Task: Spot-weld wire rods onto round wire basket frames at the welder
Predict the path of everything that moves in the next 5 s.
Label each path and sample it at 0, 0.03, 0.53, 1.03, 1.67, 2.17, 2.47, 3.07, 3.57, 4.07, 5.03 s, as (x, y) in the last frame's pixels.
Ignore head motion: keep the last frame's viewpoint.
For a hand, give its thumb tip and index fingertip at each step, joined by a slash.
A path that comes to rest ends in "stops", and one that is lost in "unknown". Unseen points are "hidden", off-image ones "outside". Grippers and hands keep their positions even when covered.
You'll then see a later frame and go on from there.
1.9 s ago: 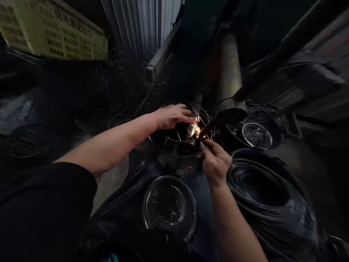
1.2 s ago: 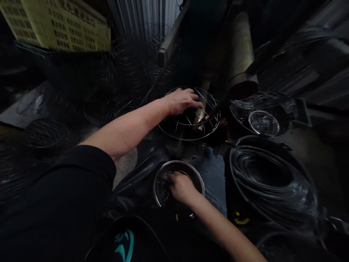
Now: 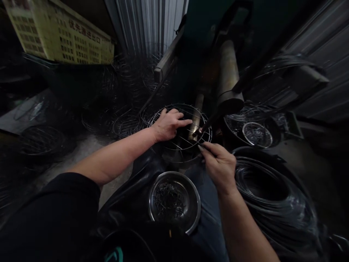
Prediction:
round wire basket frame: (181, 132) (181, 132) (182, 127) (184, 125) (184, 125) (188, 128) (186, 127) (185, 127) (184, 124) (187, 124) (188, 124)
short wire rod: (198, 145) (198, 143) (196, 147) (198, 143) (201, 135) hidden hidden hidden hidden hidden hidden
short wire rod: hidden hidden hidden hidden hidden hidden hidden (198, 145) (198, 144) (197, 139) (200, 136)
left hand: (176, 129)/(191, 122) (176, 128)/(191, 121) (177, 123)/(193, 120) (179, 122)/(196, 120) (183, 119)/(198, 116) (181, 122)/(199, 116) (181, 122)/(196, 117) (182, 123)/(195, 118) (183, 119)/(197, 114) stops
right hand: (202, 147)/(199, 144) (201, 147)/(198, 144) (197, 148)/(196, 146) (200, 147)/(199, 144) (203, 138)/(202, 137) (190, 165)/(190, 164) (167, 203)/(163, 204) (200, 146)/(198, 144) (201, 145)/(201, 140) (200, 140)/(199, 138) (203, 137)/(201, 136)

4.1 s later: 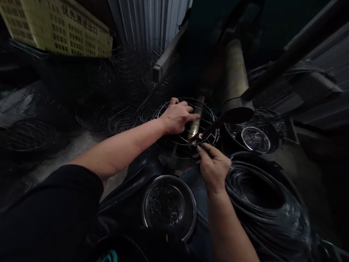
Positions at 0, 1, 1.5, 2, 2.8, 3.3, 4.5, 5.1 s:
round wire basket frame: (187, 127) (188, 127) (188, 127) (186, 130) (182, 130) (182, 133) (181, 130) (185, 128)
left hand: (186, 122)/(199, 117) (185, 121)/(200, 117) (185, 121)/(199, 118) (184, 128)/(193, 116) (179, 131)/(189, 121) (181, 133)/(188, 119) (182, 129)/(185, 119) (185, 126)/(190, 116)

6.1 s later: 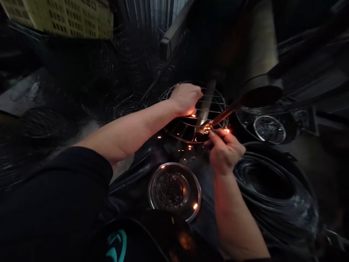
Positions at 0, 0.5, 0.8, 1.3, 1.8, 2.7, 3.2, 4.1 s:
short wire rod: hidden hidden hidden (211, 148) (207, 132) (210, 130) (209, 129) (210, 131)
left hand: (192, 110)/(198, 100) (192, 116)/(199, 106) (188, 117)/(197, 107) (190, 115)/(198, 104) (192, 111)/(201, 102) (192, 109)/(203, 100) (192, 110)/(202, 100) (191, 113)/(200, 101)
right hand: (211, 130)/(211, 130) (165, 187)/(163, 185) (167, 189)/(163, 187) (214, 150)/(212, 145) (210, 130)/(209, 128) (211, 130)/(212, 128) (212, 129)/(212, 128) (213, 134)/(209, 131)

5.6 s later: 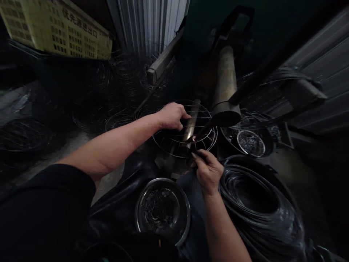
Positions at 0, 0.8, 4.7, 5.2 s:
round wire basket frame: (185, 129) (184, 133) (119, 190) (125, 188)
left hand: (180, 127)/(190, 118) (179, 129)/(188, 118) (97, 189)/(131, 173) (102, 185)/(134, 174)

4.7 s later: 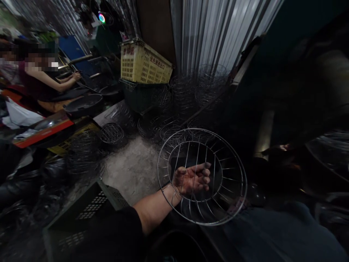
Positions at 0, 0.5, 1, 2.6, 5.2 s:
round wire basket frame: (202, 176) (203, 177) (203, 177) (248, 192) (246, 199)
left hand: (187, 169)/(209, 165) (186, 169)/(209, 168) (196, 176)/(210, 170) (245, 200)/(231, 186) (240, 210)/(229, 182)

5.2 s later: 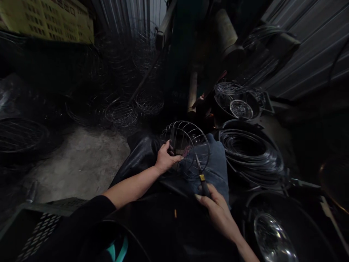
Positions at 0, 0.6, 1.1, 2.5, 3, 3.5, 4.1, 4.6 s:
round wire basket frame: (185, 148) (183, 150) (187, 152) (189, 133) (185, 122) (183, 115) (191, 100) (187, 97)
yellow-handled pliers: (202, 179) (203, 184) (207, 187) hidden hidden hidden hidden hidden
short wire rod: hidden hidden hidden hidden hidden hidden (216, 139) (200, 112)
left hand: (183, 158)/(174, 141) (181, 158)/(174, 143) (184, 160)/(177, 145) (180, 139)/(180, 117) (178, 131)/(174, 110) (175, 124)/(176, 103) (186, 102)/(190, 83) (186, 98)/(192, 82)
right hand: (199, 194)/(198, 194) (214, 197)/(211, 200) (204, 202)/(207, 201) unknown

